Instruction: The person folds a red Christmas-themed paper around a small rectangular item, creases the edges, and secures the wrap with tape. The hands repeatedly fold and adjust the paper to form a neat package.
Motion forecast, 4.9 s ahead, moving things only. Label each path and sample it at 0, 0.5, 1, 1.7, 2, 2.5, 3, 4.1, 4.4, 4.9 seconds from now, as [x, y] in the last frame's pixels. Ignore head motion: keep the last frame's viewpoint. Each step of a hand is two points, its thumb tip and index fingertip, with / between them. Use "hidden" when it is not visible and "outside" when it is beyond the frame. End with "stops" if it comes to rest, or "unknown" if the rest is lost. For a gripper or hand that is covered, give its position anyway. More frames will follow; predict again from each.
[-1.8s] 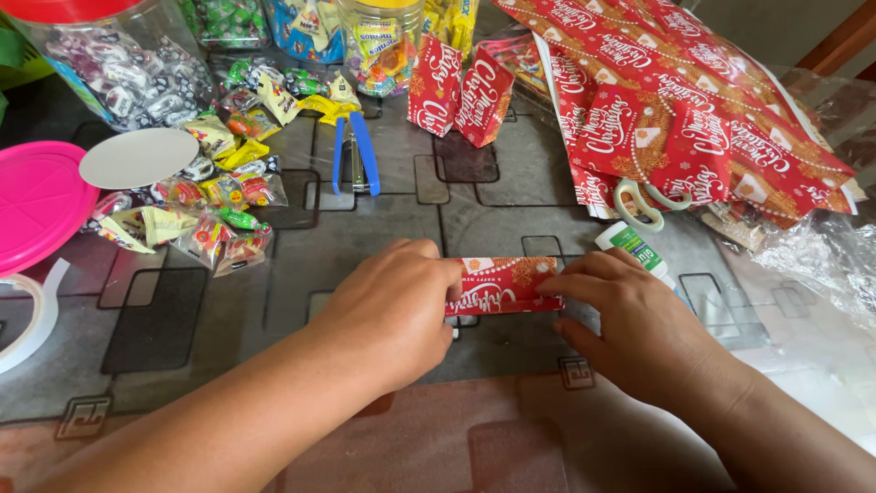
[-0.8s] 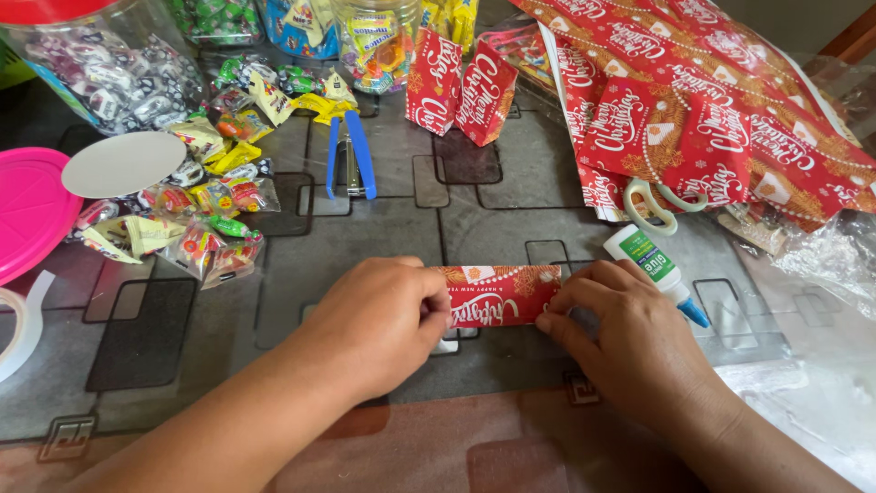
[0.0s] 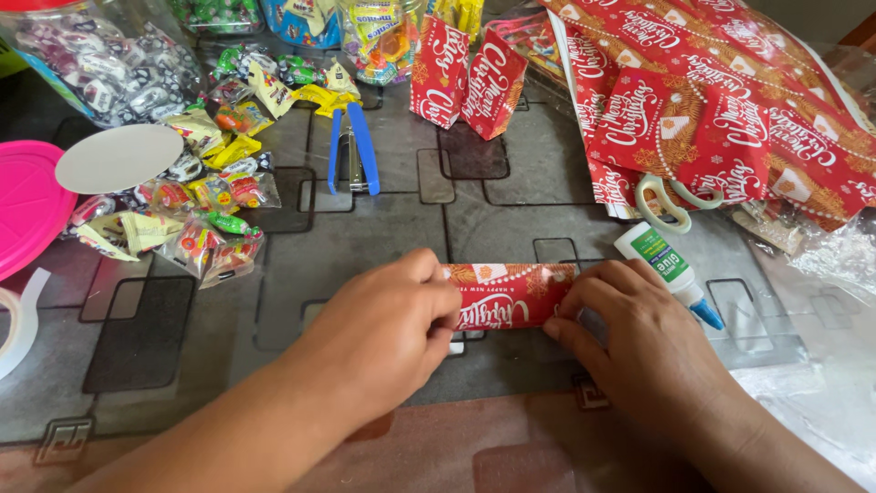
folded red Christmas paper sleeve: [504, 296] [508, 300] [509, 300] [510, 302] [511, 304] [510, 307] [509, 301] [512, 303] [519, 308] [520, 310]
left hand: [447, 330]/[441, 325] [447, 324]/[450, 316] [449, 325]/[454, 317] [440, 340]/[477, 336] [471, 340]/[484, 344] [447, 332]/[462, 312] [476, 375]/[480, 339] [447, 352]/[423, 367] [469, 343]/[485, 302] [481, 322]/[470, 301]
right hand: [554, 328]/[564, 314] [549, 323]/[568, 319] [549, 325]/[566, 313] [553, 324]/[567, 304] [563, 356]/[521, 322] [551, 413]/[505, 327] [546, 402]/[507, 326] [556, 409]/[512, 324] [595, 348]/[557, 292] [567, 393]/[509, 333]

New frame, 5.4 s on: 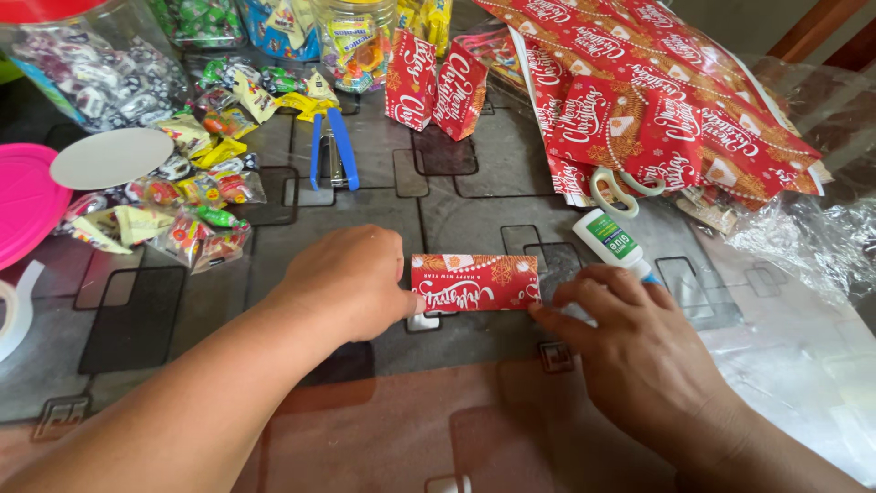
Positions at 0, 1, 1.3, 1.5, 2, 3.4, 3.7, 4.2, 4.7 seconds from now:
folded red Christmas paper sleeve: [475, 283] [478, 234] [482, 239] [488, 254] [496, 304] [482, 288] [485, 289] [489, 289] [491, 284]
left hand: [415, 309]/[386, 284] [423, 244]/[409, 234] [465, 287]/[466, 245] [454, 270]/[450, 246] [447, 283]/[454, 282] [422, 308]/[428, 304] [421, 304]/[418, 302] [428, 303]/[429, 302] [459, 315]/[468, 319]
right hand: [593, 349]/[535, 308] [487, 274]/[490, 264] [491, 252]/[481, 246] [519, 259]/[527, 210] [538, 291]/[532, 278] [520, 312]/[530, 299] [520, 310]/[528, 299] [520, 310]/[531, 295] [530, 342]/[489, 311]

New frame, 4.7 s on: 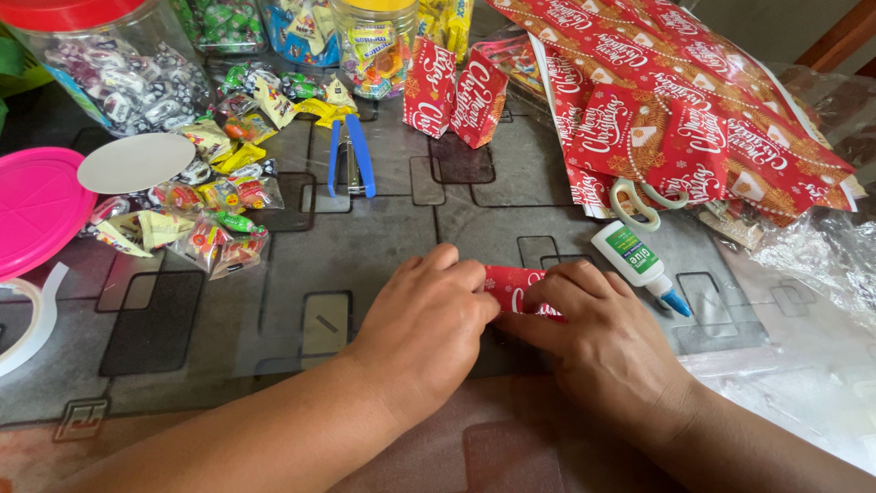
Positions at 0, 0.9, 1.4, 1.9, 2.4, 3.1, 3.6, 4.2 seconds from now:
folded red Christmas paper sleeve: [506, 292] [498, 294] [497, 296] [501, 300] [532, 229] [536, 266] [534, 261] [534, 257]
left hand: [474, 322]/[482, 326] [426, 340]/[435, 334] [408, 331]/[432, 323] [458, 318]/[455, 312] [498, 207]/[493, 202] [520, 248]/[503, 199] [506, 232]/[486, 183] [511, 241]/[509, 201]
right hand: [545, 352]/[503, 318] [597, 360]/[545, 326] [609, 345]/[568, 324] [548, 328]/[553, 318] [593, 225]/[579, 204] [567, 266]/[550, 240] [557, 258]/[551, 228] [553, 253]/[562, 219]

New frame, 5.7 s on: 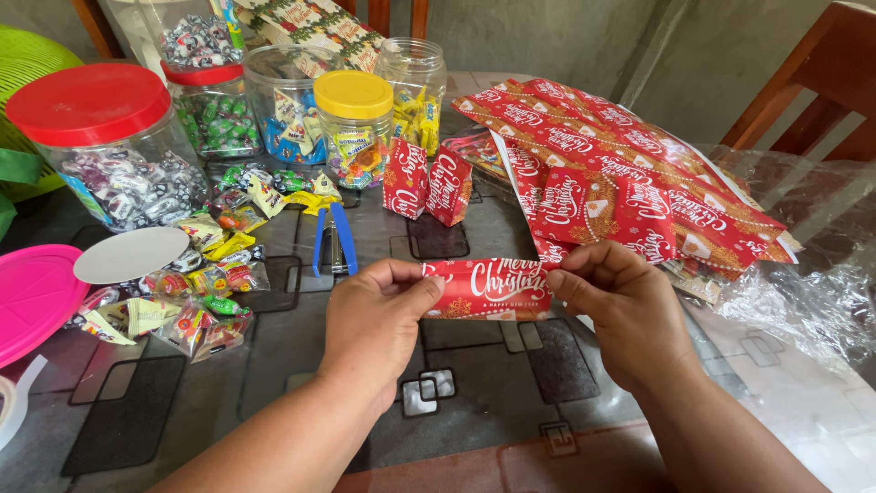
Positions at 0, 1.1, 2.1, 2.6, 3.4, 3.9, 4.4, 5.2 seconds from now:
folded red Christmas paper sleeve: [486, 289] [481, 287] [499, 335] [488, 324] [498, 301] [479, 287] [461, 276] [498, 259]
left hand: [440, 279]/[436, 279] [447, 285]/[443, 263] [488, 319]/[488, 313] [466, 300]/[456, 296] [425, 242]/[402, 269] [441, 287]/[428, 255] [420, 273]/[408, 234] [441, 300]/[449, 204]
right hand: [558, 276]/[565, 271] [544, 291]/[544, 276] [510, 320]/[513, 308] [554, 301]/[551, 292] [550, 298]/[555, 286] [524, 321]/[530, 301] [530, 306]/[536, 293] [566, 276]/[559, 252]

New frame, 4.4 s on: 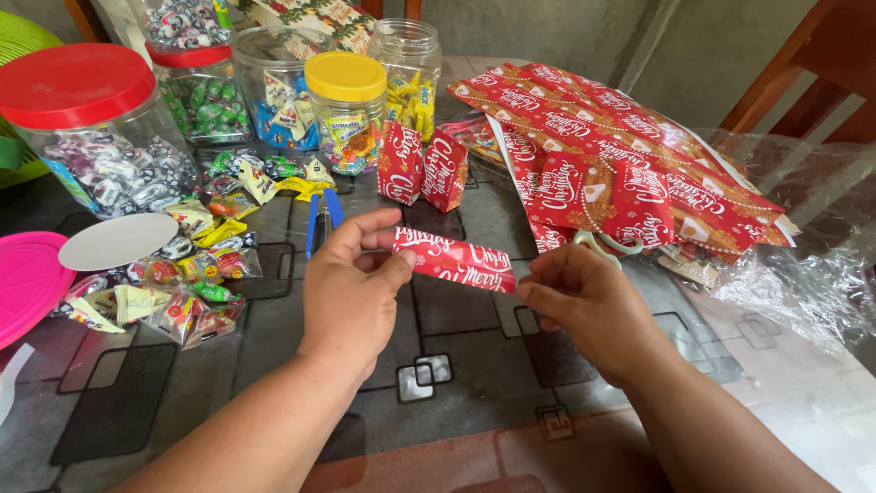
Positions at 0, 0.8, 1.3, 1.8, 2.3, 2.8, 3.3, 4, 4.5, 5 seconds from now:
folded red Christmas paper sleeve: [456, 260] [493, 242] [485, 255] [491, 256] [478, 253] [471, 256] [481, 267] [479, 266] [476, 279] [475, 264]
left hand: [414, 257]/[402, 218] [435, 284]/[442, 184] [442, 284]/[416, 175] [453, 286]/[424, 181] [449, 272]/[452, 245] [447, 266]/[446, 235] [452, 280]/[453, 270] [486, 287]/[485, 304] [476, 286]/[480, 315] [479, 282]/[476, 306]
right hand: [526, 290]/[531, 278] [561, 260]/[554, 236] [561, 254]/[559, 251] [562, 252]/[558, 252] [538, 272]/[541, 256] [537, 273]/[533, 257] [508, 294]/[513, 263] [504, 294]/[508, 276] [504, 302]/[506, 293] [490, 317]/[486, 291]

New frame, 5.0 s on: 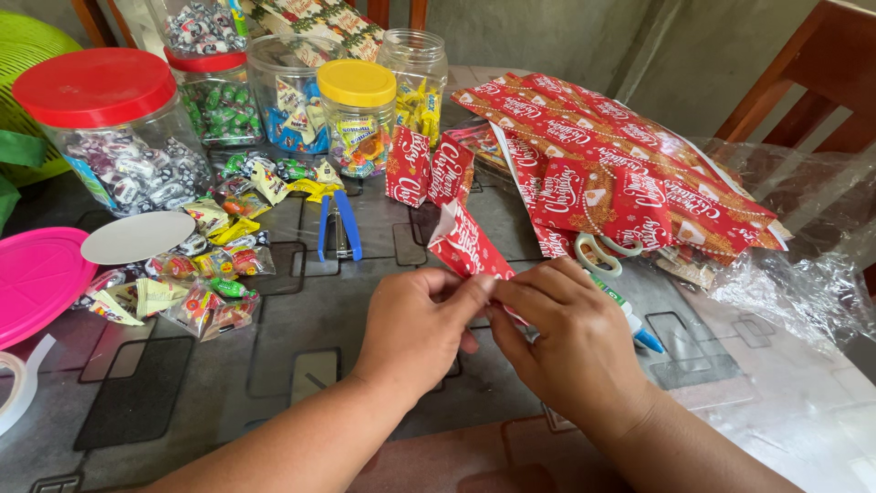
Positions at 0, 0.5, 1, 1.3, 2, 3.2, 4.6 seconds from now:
folded red Christmas paper sleeve: [482, 263] [501, 293] [498, 280] [515, 307] [512, 330] [513, 342] [503, 269]
left hand: [485, 280]/[482, 304] [481, 298]/[481, 307] [483, 287]/[481, 294] [499, 305]/[497, 310] [492, 289]/[487, 291] [489, 271]/[489, 283] [478, 277]/[470, 286]
right hand: [496, 314]/[493, 288] [536, 290]/[532, 266] [530, 284]/[532, 257] [530, 291]/[513, 263] [528, 286]/[510, 282] [530, 281]/[515, 285] [520, 291]/[506, 291]

